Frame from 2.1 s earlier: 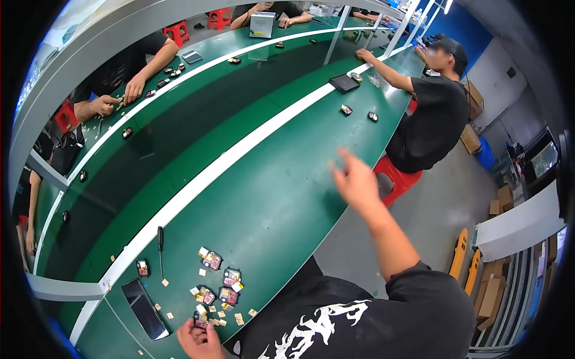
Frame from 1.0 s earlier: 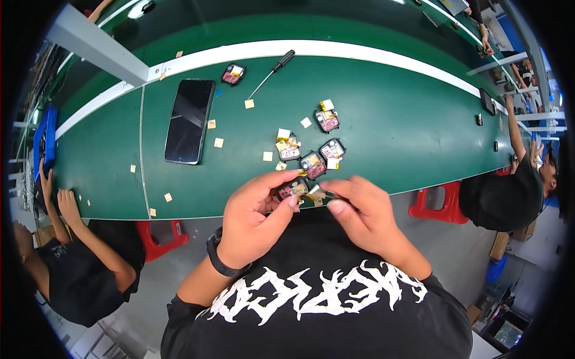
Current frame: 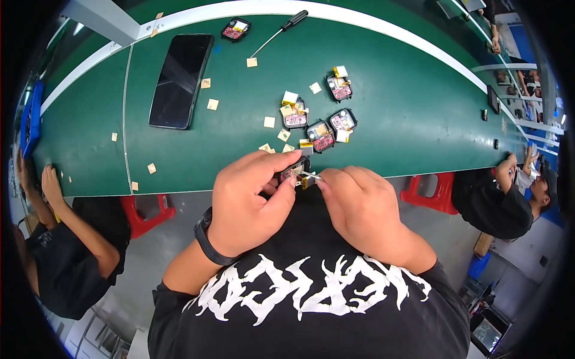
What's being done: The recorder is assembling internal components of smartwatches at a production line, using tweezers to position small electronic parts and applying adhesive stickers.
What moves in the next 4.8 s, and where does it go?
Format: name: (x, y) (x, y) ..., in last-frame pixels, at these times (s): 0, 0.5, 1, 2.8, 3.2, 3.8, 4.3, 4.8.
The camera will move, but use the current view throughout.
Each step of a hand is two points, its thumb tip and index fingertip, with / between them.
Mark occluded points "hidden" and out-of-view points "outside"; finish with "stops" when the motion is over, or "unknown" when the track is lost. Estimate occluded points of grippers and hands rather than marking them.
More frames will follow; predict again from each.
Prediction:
open black smartwatch case with red board and battery: (295, 173) (299, 173) (298, 176) (311, 198) (310, 205) (318, 215) stops
metal tweezers: (314, 177) (322, 184) (351, 181) (367, 205) (346, 214) (334, 232) (333, 231) (330, 228)
left hand: (287, 181)/(295, 153) (299, 183)/(303, 154) (296, 179)/(302, 162) (295, 203)/(314, 170) (294, 209)/(319, 177) (297, 216)/(324, 187) (297, 216)/(324, 188) (297, 213)/(322, 192)
right hand: (325, 185)/(328, 179) (315, 190)/(319, 193) (319, 187)/(322, 187) (346, 231)/(371, 203) (365, 209)/(369, 206) (354, 227)/(353, 221) stops

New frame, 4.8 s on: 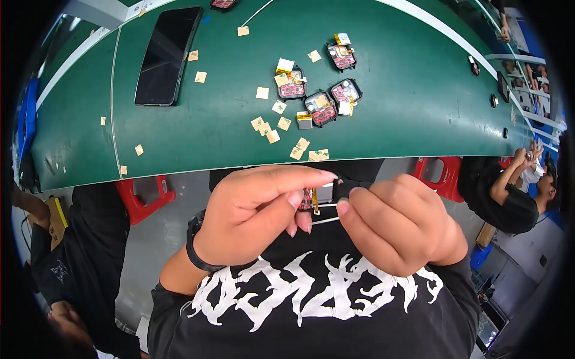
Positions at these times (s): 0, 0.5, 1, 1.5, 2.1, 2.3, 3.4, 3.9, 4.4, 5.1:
open black smartwatch case with red board and battery: (316, 196) (252, 165) (209, 160) (196, 161) (73, 149) (68, 143) stops
open black smartwatch case with red board and battery: (341, 55) (341, 55) (341, 55) (343, 48) (304, 97) (290, 110) (263, 155) (253, 160) (258, 159) (272, 151)
metal tweezers: (331, 213) (368, 131) (366, 57) (376, 59) (342, 110) (325, 135) (291, 154) (287, 158) (312, 181) (317, 165)
small tan sticker backing: hidden hidden hidden hidden hidden hidden hidden (265, 157) (295, 193) (302, 167)
left hand: (293, 195)/(322, 170) (247, 171)/(249, 139) (189, 175)/(201, 131) (171, 178)/(178, 138) (74, 153)/(69, 142) (68, 147)/(63, 136) (265, 166)/(265, 127) (256, 168)/(269, 140) (262, 166)/(274, 138) (274, 164)/(288, 139)
right hand: (358, 216)/(357, 207) (378, 141)/(384, 133) (338, 62)/(368, 28) (349, 62)/(372, 29) (308, 126)/(327, 58) (297, 140)/(316, 71) (306, 162)/(308, 152) (295, 170)/(304, 161) (289, 177)/(287, 157) (290, 160)/(292, 158)

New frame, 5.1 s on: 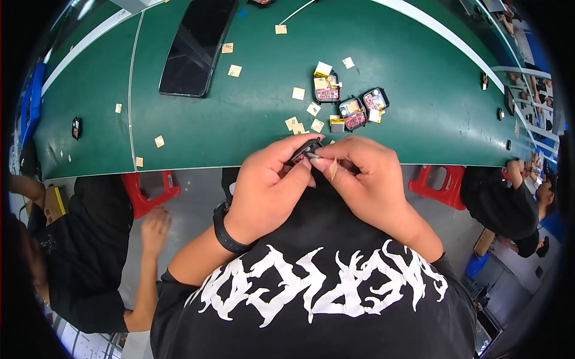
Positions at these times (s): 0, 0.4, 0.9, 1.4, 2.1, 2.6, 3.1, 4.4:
open black smartwatch case with red board and battery: (307, 152) (310, 158) (304, 165) (297, 176) (299, 193) (285, 183) (126, 123) (99, 114)
open black smartwatch case with red board and battery: (326, 87) (326, 87) (326, 87) (326, 87) (326, 87) (326, 87) (327, 90) (295, 143)
metal tweezers: (349, 168) (360, 152) (354, 159) (358, 177) (330, 218) (323, 182) (343, 96) (343, 167)
small tan sticker backing: (333, 169) (361, 134) (357, 143) (360, 166) (308, 241) (300, 194) (317, 93) hidden
left hand: (306, 164)/(319, 140) (305, 170)/(316, 138) (303, 175)/(309, 133) (294, 189)/(305, 159) (293, 189)/(314, 173) (276, 183)/(298, 168) (128, 135)/(124, 112) (299, 161)/(300, 107)
right hand: (322, 161)/(325, 160) (320, 157)/(332, 161) (315, 164)/(322, 163) (323, 179)/(320, 160) (325, 204)/(329, 189) (316, 193)/(317, 172) (338, 102)/(341, 80) (326, 175)/(360, 167)

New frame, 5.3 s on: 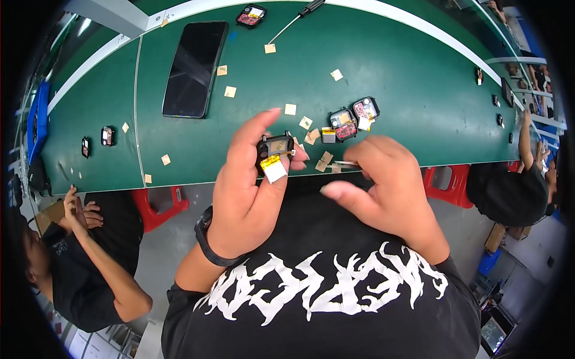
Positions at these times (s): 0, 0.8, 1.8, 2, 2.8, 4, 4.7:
open black smartwatch case with red board and battery: (276, 149) (291, 163) (300, 172) (297, 174) (304, 174) (297, 175) (299, 187)
metal tweezers: (346, 164) (312, 166) (342, 174) (342, 192) (349, 183) (343, 162) (340, 171)
small tan sticker backing: (279, 146) (293, 159) (319, 196) (324, 204) (337, 191) (345, 140) (329, 153)
left hand: (285, 161)/(276, 111) (288, 179)/(294, 129) (299, 179)/(303, 149) (296, 181)/(301, 153) (306, 185)/(311, 159) (300, 183)/(298, 160) (279, 192)/(301, 167)
right hand: (333, 183)/(358, 172) (332, 175)/(329, 165) (325, 182)/(322, 164) (321, 190)/(313, 177) (318, 188)/(317, 176) (312, 176)/(312, 173) (316, 193)/(318, 181)

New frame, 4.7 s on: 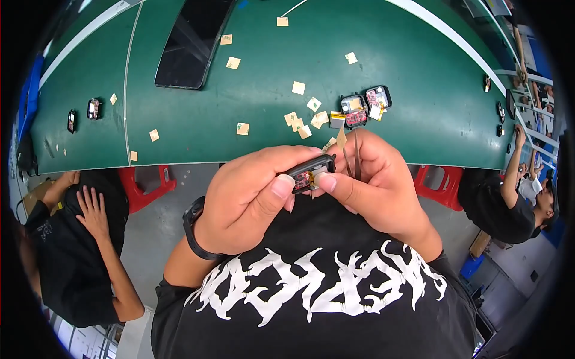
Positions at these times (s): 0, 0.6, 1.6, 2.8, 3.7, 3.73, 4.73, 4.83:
open black smartwatch case with red board and battery: (308, 174) (309, 166) (317, 189) (321, 199) (312, 203) (312, 203) (301, 199) (300, 199)
metal tweezers: (352, 160) (356, 183) (334, 212) (337, 222) (332, 225) (332, 225) (322, 223) (322, 222)
small tan sticker backing: (341, 139) (342, 156) stops
left hand: (285, 178)/(308, 152) (277, 155)/(304, 146) (292, 176)/(318, 169) (293, 188)/(317, 176) (283, 183)/(315, 173) (283, 183)/(315, 173) (277, 219)/(308, 168) (279, 216)/(306, 167)
right hand: (324, 182)/(326, 169) (355, 201)/(374, 173) (361, 207)/(366, 205) (362, 220)/(366, 221) (359, 222)/(364, 206) (358, 223)/(363, 207) (349, 224)/(351, 207) (350, 224)/(353, 207)

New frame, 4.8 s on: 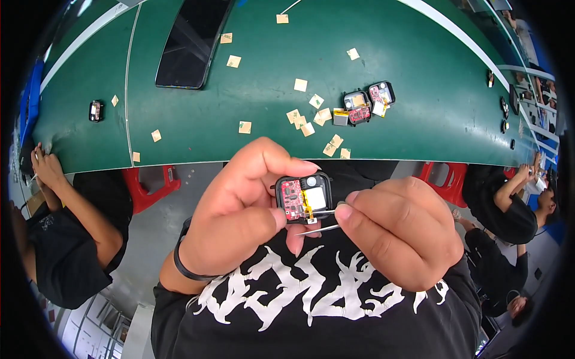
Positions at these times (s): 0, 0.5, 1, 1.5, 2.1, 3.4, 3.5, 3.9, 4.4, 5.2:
open black smartwatch case with red board and battery: (303, 197) (307, 196) (302, 196) (301, 196) (298, 185) (290, 199) (290, 200) (291, 199) (292, 195) (305, 189)
metal tweezers: (325, 221) (333, 216) (335, 217) (333, 212) (326, 193) (335, 226) (335, 226) (331, 218) (331, 216) hidden
left hand: (282, 215)/(309, 166) (282, 206)/(311, 170) (273, 210)/(307, 165) (262, 206)/(310, 169) (254, 179)/(310, 164) (283, 223)/(279, 160) (283, 224)/(279, 161) (284, 224)/(281, 161) (283, 221)/(281, 159) (289, 209)/(305, 154)
right hand: (354, 223)/(356, 206) (361, 221)/(362, 202) (357, 215)/(361, 202) (355, 200)/(361, 196) (351, 188)/(356, 182) (364, 223)/(362, 211) (363, 223)/(361, 210) (361, 219)/(358, 203) (364, 219)/(361, 201) (349, 223)/(355, 169)

